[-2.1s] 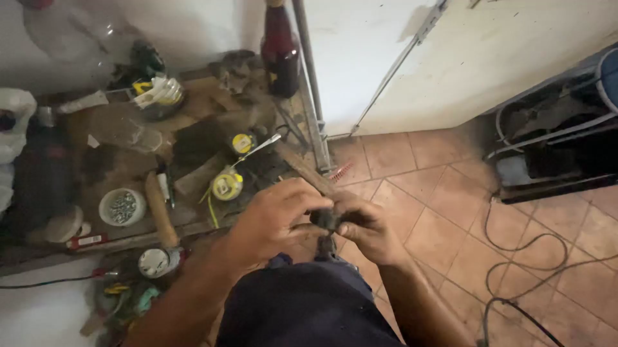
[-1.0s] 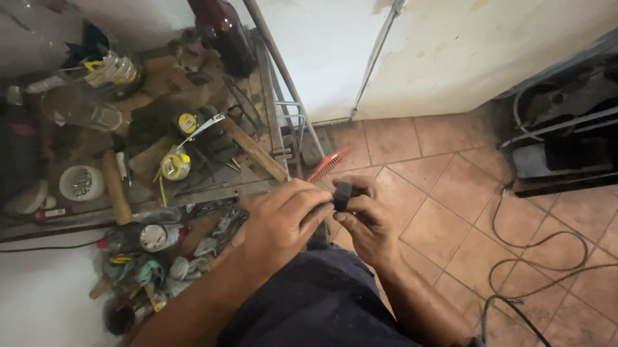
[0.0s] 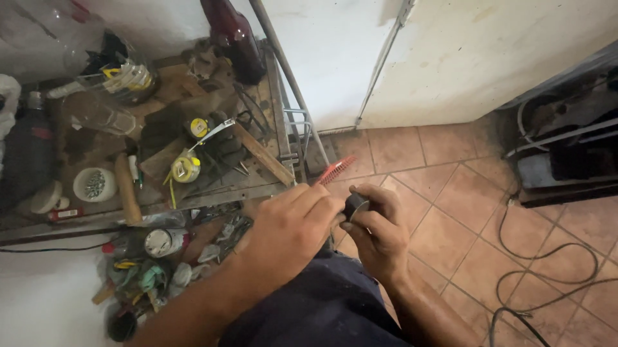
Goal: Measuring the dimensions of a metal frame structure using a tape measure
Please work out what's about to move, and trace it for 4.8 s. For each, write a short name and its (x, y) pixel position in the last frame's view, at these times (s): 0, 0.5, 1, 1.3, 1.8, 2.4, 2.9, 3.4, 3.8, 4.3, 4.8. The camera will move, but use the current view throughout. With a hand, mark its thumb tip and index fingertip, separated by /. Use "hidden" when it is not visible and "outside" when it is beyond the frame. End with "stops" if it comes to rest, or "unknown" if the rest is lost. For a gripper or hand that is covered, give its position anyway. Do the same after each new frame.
black electrical tape roll: (355, 205) (352, 208) (354, 197) (342, 199) (275, 209) (232, 204) (236, 207) (235, 213) stops
left hand: (338, 207)/(329, 217) (348, 214)/(335, 220) (345, 198)/(335, 207) (336, 206)/(339, 171) (266, 199)/(270, 194) (212, 194)/(227, 190) (234, 200)/(237, 195) (237, 209)/(236, 201) stops
right hand: (343, 219)/(350, 221) (340, 221)/(349, 222) (340, 210)/(348, 209) (348, 204)/(340, 203) (279, 228)/(290, 202) (239, 220)/(251, 209) (234, 220)/(247, 211) (234, 228)/(247, 213) (232, 229)/(250, 220) (231, 229)/(251, 224) (231, 230)/(249, 225)

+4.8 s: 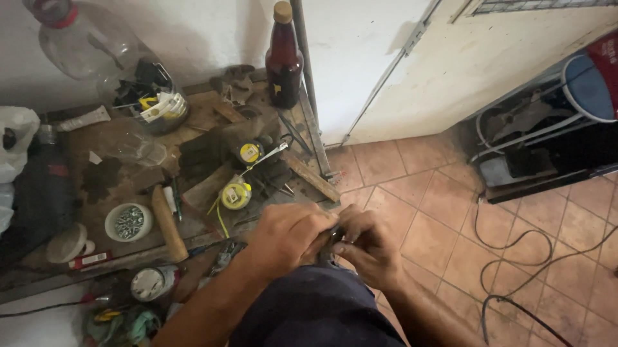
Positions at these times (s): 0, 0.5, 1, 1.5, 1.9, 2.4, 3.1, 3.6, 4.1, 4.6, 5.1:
black electrical tape roll: (335, 235) (335, 230) (328, 231) (337, 229) (324, 218) (338, 200) (344, 197) (338, 226) (355, 193) (359, 203) (330, 201)
strip of black electrical tape: hidden hidden hidden hidden hidden hidden hidden hidden (318, 195) (313, 198) (308, 207)
left hand: (333, 229)/(335, 221) (331, 226)/(335, 218) (327, 231)/(333, 215) (335, 217)/(334, 213) (326, 212)/(335, 199) (333, 198)/(334, 196) (345, 208)/(340, 188) (335, 200)/(335, 201) (287, 192)/(288, 192) (272, 189)/(272, 193) (316, 228)/(314, 183)
right hand: (336, 248)/(352, 241) (344, 226)/(348, 231) (350, 228)/(353, 226) (345, 223)/(344, 230) (331, 240)/(334, 211) (331, 215)/(338, 207) (342, 207)/(345, 196) (332, 242)/(338, 226) (355, 204)/(364, 202) (347, 207)/(362, 209) (333, 205)/(341, 210)

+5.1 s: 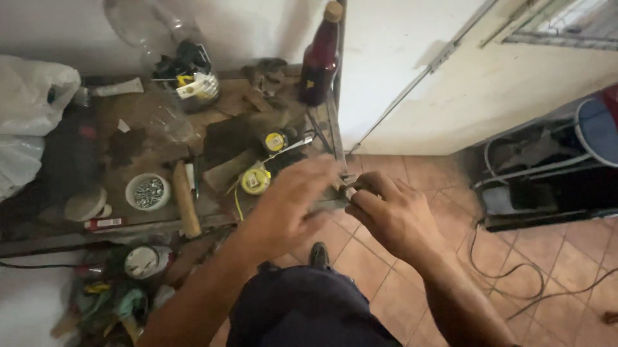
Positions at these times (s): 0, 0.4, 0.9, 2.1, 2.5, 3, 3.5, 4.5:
black electrical tape roll: (350, 196) (332, 204) (320, 214) (390, 135) (408, 97) (336, 143) (337, 189) (234, 134)
strip of black electrical tape: (330, 197) (325, 203) (319, 212) (350, 154) hidden hidden hidden (183, 202)
left hand: (337, 217)/(340, 175) (324, 213)/(340, 180) (320, 223)/(328, 210) (333, 168)/(318, 174) (310, 159)/(293, 118) (338, 167)/(332, 138) (336, 226)/(325, 230) (192, 196)/(203, 190)
right hand: (352, 199)/(359, 205) (340, 216)/(348, 212) (314, 224)/(338, 213) (376, 144)/(397, 151) (387, 120)/(409, 123) (352, 149)/(356, 166) (334, 225)/(354, 229) (246, 140)/(234, 136)

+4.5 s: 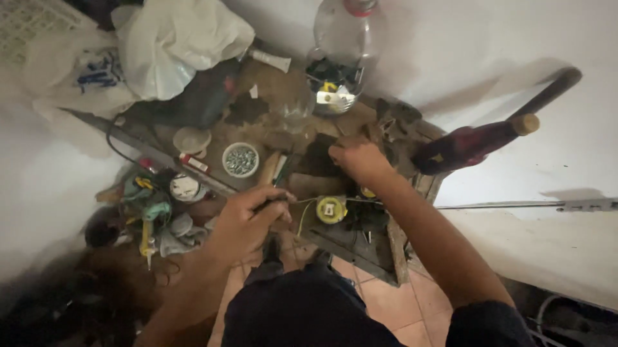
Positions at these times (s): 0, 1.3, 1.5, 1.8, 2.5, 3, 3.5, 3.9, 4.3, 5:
strip of black electrical tape: (273, 201) hidden hidden (399, 200) (387, 208) (386, 217) (386, 209) (381, 209) (377, 208) (376, 213)
left hand: (284, 203)/(294, 200) (392, 208)/(386, 197) (407, 210)/(397, 200) (397, 212)/(401, 209) (380, 215)/(399, 210) (378, 222)/(385, 221) (382, 209)/(388, 208) (377, 207)/(385, 205) (372, 209)/(382, 206) (371, 211)/(379, 210)
right hand: (341, 161)/(335, 153) (382, 247)/(379, 249) (378, 237)/(379, 236) (380, 226)/(382, 225) (387, 225)/(389, 228) (389, 227)/(395, 228) (388, 220)/(396, 215) (377, 217)/(381, 212) (379, 212)/(384, 209) (367, 216)/(386, 203)

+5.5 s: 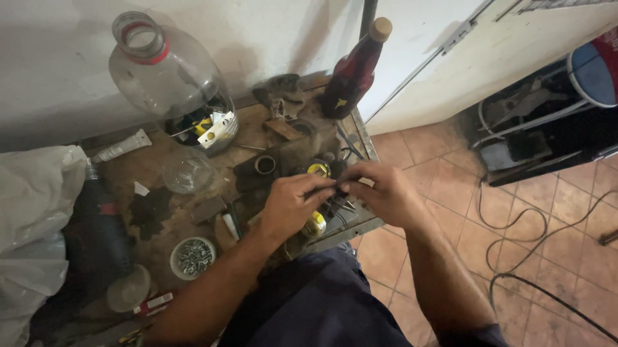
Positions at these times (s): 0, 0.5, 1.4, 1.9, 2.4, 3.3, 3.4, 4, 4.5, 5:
strip of black electrical tape: (337, 187) (332, 190) hidden hidden hidden hidden hidden (329, 194) stops
left hand: (333, 191)/(336, 183) (330, 202)/(334, 194) (330, 199)/(328, 195) (330, 199)/(331, 192) (329, 197)/(325, 195) (332, 195)/(327, 191) (332, 195)/(326, 193) (328, 195)/(321, 193) (325, 193)/(321, 193) (328, 199)/(325, 198)
right hand: (342, 187)/(340, 180) (336, 187)/(330, 183) (332, 186)/(327, 180) (329, 188)/(328, 183) (330, 187)/(324, 177) (327, 191)/(327, 189) (329, 193)/(328, 185) (333, 199)/(331, 184) (330, 196)/(335, 188) (330, 198)/(334, 192)

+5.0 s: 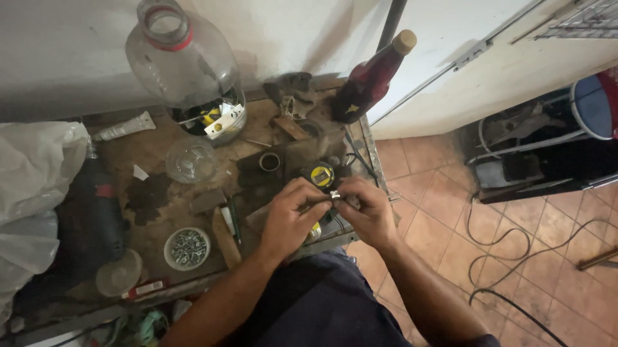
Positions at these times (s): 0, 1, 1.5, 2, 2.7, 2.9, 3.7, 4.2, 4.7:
yellow tape measure with strap: (315, 230) (317, 228) (316, 227) (382, 251) (504, 295) (558, 342) outside outside outside
strip of black electrical tape: (330, 198) (333, 197) (333, 197) (342, 199) (535, 272) (587, 327) outside outside outside
left hand: (331, 202)/(328, 200) (333, 197)/(333, 191) (328, 197)/(329, 195) (341, 201)/(340, 195) (575, 264)/(556, 265) outside/(611, 312) outside outside outside
right hand: (332, 201)/(337, 195) (338, 198)/(340, 192) (336, 197)/(340, 186) (341, 203)/(348, 198) (533, 286)/(532, 282) (581, 333)/(577, 327) outside outside outside

